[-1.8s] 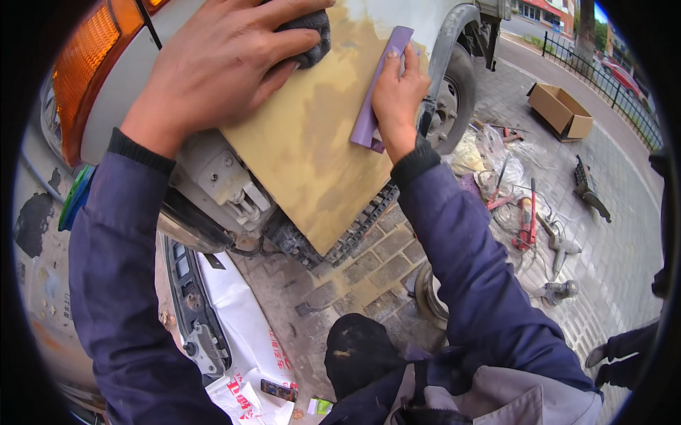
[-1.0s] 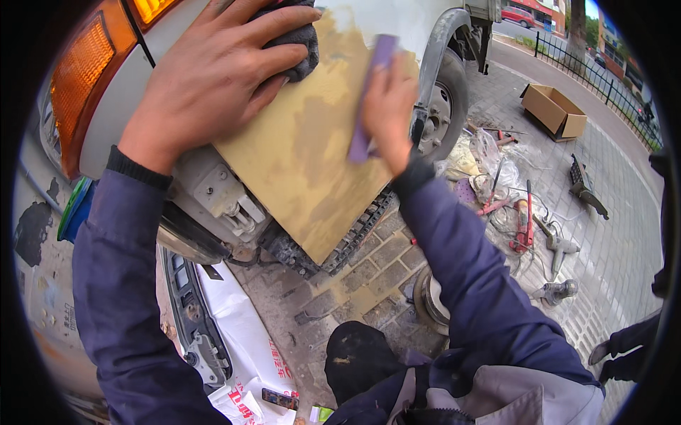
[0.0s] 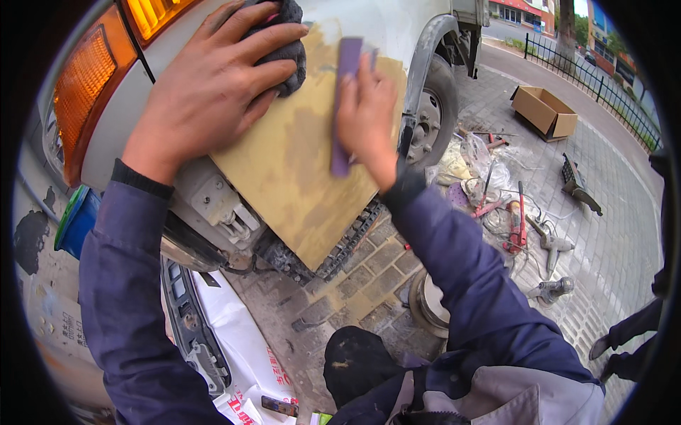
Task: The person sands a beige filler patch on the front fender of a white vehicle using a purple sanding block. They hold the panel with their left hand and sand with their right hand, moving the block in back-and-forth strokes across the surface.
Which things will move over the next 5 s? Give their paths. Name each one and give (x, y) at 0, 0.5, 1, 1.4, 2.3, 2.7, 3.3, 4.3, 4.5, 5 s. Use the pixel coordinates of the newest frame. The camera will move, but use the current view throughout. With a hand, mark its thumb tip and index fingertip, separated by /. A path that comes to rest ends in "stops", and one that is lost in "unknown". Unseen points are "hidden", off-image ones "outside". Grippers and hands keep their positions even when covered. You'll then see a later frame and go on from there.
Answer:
purple sanding block: (348, 105) (341, 116) (358, 97) (345, 121) (371, 73) (372, 70) (343, 114) (387, 98) (357, 116) (360, 125)
dark gray rag: (279, 48) (277, 43) (292, 39) outside (258, 35) (257, 36) (257, 35) (250, 41) (252, 39) (255, 38)
left hand: (275, 85)/(277, 74) (260, 83)/(279, 64) (282, 69)/(299, 50) (329, 24)/(330, 22) (257, 81)/(268, 61) (257, 78)/(271, 57) (255, 80)/(269, 58) (240, 85)/(256, 60) (246, 83)/(259, 59) (244, 81)/(259, 59)
right hand: (343, 88)/(359, 61) (338, 88)/(354, 57) (348, 81)/(364, 55) (342, 95)/(359, 66) (365, 49)/(381, 36) (367, 49)/(381, 34) (360, 70)/(373, 48) (378, 80)/(391, 61) (366, 92)/(379, 68) (365, 98)/(378, 74)

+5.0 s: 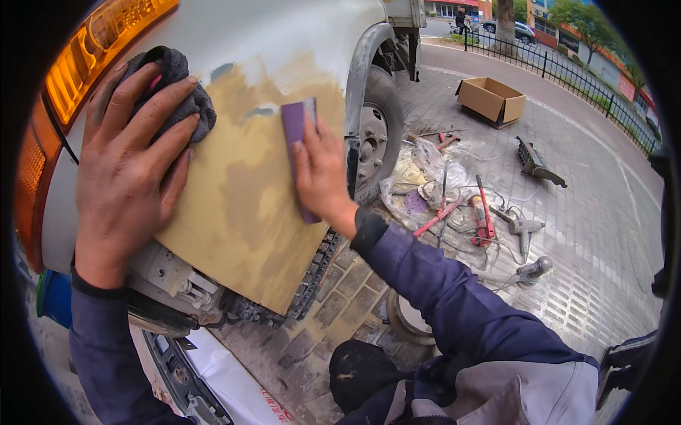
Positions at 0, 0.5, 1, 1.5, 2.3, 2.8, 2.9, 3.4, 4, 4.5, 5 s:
purple sanding block: (302, 159) (331, 150) (338, 122) (342, 218) (456, 234) (493, 235) (493, 237) (475, 249) (471, 319) (514, 302) (481, 286)
dark gray rag: (172, 96) (172, 95) (172, 96) (173, 87) (308, 94) (414, 270) (432, 297) (420, 272) (383, 203) hidden hidden
left hand: (169, 146)/(179, 119) (164, 146)/(176, 117) (162, 145)/(175, 117) (173, 147)/(184, 114) (326, 126)/(328, 124) (414, 274)/(406, 267) (431, 300)/(425, 294) (434, 330)/(427, 324) (385, 206)/(378, 196) unknown
right hand: (303, 130)/(313, 102) (332, 117)/(341, 98) (337, 104)/(345, 89) (341, 199)/(350, 173) (461, 212)/(462, 196) (502, 208)/(499, 198) (504, 209)/(499, 200) (482, 221)/(467, 215) (477, 287)/(459, 294) (520, 262)/(500, 277) (483, 236)/(462, 251)

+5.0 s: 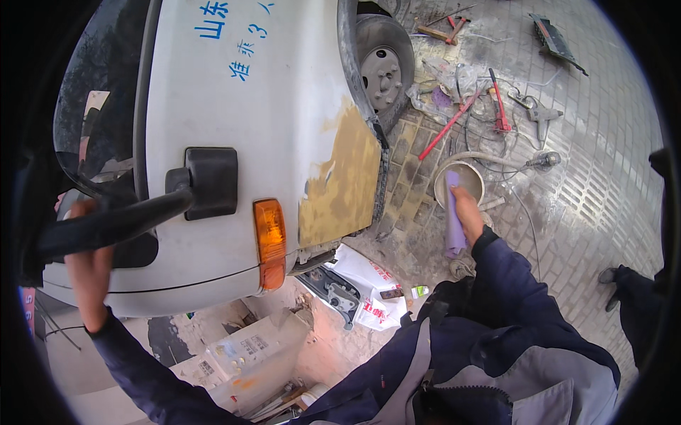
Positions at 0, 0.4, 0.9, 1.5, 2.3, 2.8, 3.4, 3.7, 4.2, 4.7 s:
purple sanding block: (453, 214) (377, 187) (327, 174) (343, 136) (347, 139) (341, 147) (344, 137) (344, 138) (361, 146) (353, 138)
dark gray rag: (72, 204) (206, 90) (232, 93) (231, 94) (232, 94) (230, 97) stops
left hand: (102, 228)/(90, 199) (190, 98)/(201, 79) (218, 107)/(225, 92) (221, 111)/(222, 96) (223, 111)/(223, 97) (216, 113)/(221, 100) (209, 110)/(223, 95) (210, 112)/(223, 96) (209, 113)/(223, 96) (201, 115)/(220, 98)
right hand: (454, 187)/(447, 190) (373, 162)/(379, 152) (327, 150)/(341, 132) (338, 127)/(347, 116) (346, 124)/(357, 115) (349, 123)/(357, 116) (352, 118)/(361, 111) (353, 119)/(361, 115) (357, 123)/(362, 122) (357, 119)/(361, 113)

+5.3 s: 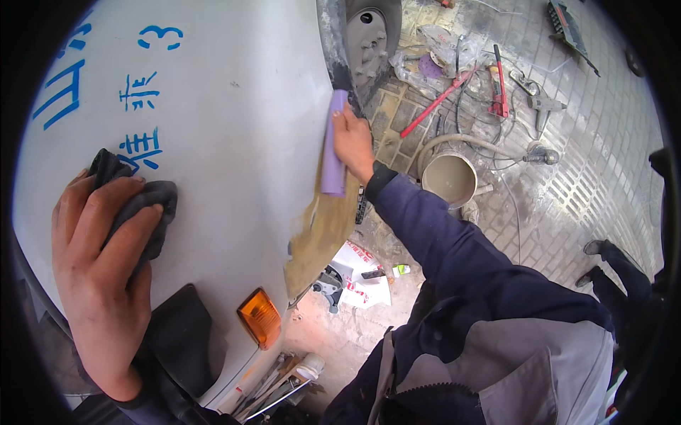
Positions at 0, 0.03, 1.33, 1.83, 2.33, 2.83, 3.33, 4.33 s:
purple sanding block: (334, 143) (330, 142) (329, 150) (352, 168) (347, 162) (346, 168) (350, 159) (348, 161)
dark gray rag: (140, 207) (141, 208) (136, 212) (133, 215) (126, 224) stops
left hand: (118, 251)/(136, 216) (116, 252)/(138, 214) (126, 254)/(135, 240) (123, 260)/(133, 246) (111, 266)/(128, 248) (105, 269)/(124, 252) stops
right hand: (343, 122)/(345, 111) (341, 122)/(343, 107) (340, 126)/(341, 112) (359, 138)/(361, 134) (349, 142)/(352, 136) (351, 143)/(355, 135) (350, 144)/(355, 136) (353, 138)/(358, 131)

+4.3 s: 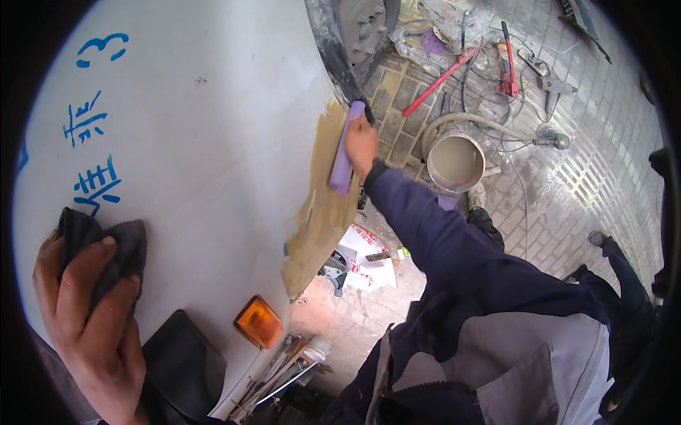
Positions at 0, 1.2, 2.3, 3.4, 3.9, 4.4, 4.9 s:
purple sanding block: (347, 147) (335, 160) (324, 154) (333, 141) (326, 159) (335, 162) (355, 150)
left hand: (98, 307)/(110, 289) (101, 311)/(114, 289) (101, 309)/(112, 287) (99, 310)/(108, 285) (101, 299)/(111, 285) (95, 309)/(106, 289) (94, 322)/(104, 295)
right hand: (352, 121)/(358, 114) (344, 125)/(346, 122) (331, 126)/(340, 104) (328, 126)/(338, 108) (327, 134)/(337, 117) (345, 127)/(352, 115) (348, 133)/(353, 128)

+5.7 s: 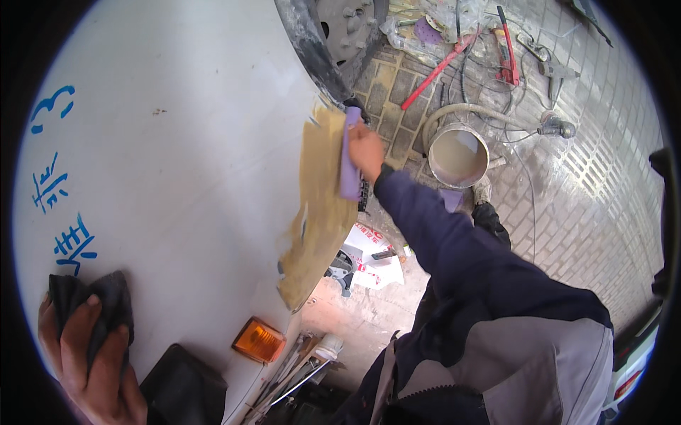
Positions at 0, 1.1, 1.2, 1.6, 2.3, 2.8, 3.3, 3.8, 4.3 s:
purple sanding block: (350, 153) (350, 153) (340, 171) (338, 176) (351, 153) (345, 169) (342, 189) (346, 184) (350, 178)
left hand: (106, 368)/(106, 339) (100, 364)/(100, 336) (99, 361)/(99, 334) (97, 363)/(100, 335) (100, 365)/(99, 335) (100, 367)/(95, 336) (96, 359)/(94, 326) (104, 360)/(111, 339) (110, 354)/(117, 335)
right hand: (345, 131)/(351, 123) (352, 135)/(357, 126) (347, 141)/(352, 130) (345, 145)/(352, 131) (350, 140)/(355, 135) (350, 142)/(355, 131) (350, 152)/(355, 141) (351, 154)/(358, 145) (354, 155)/(361, 144)

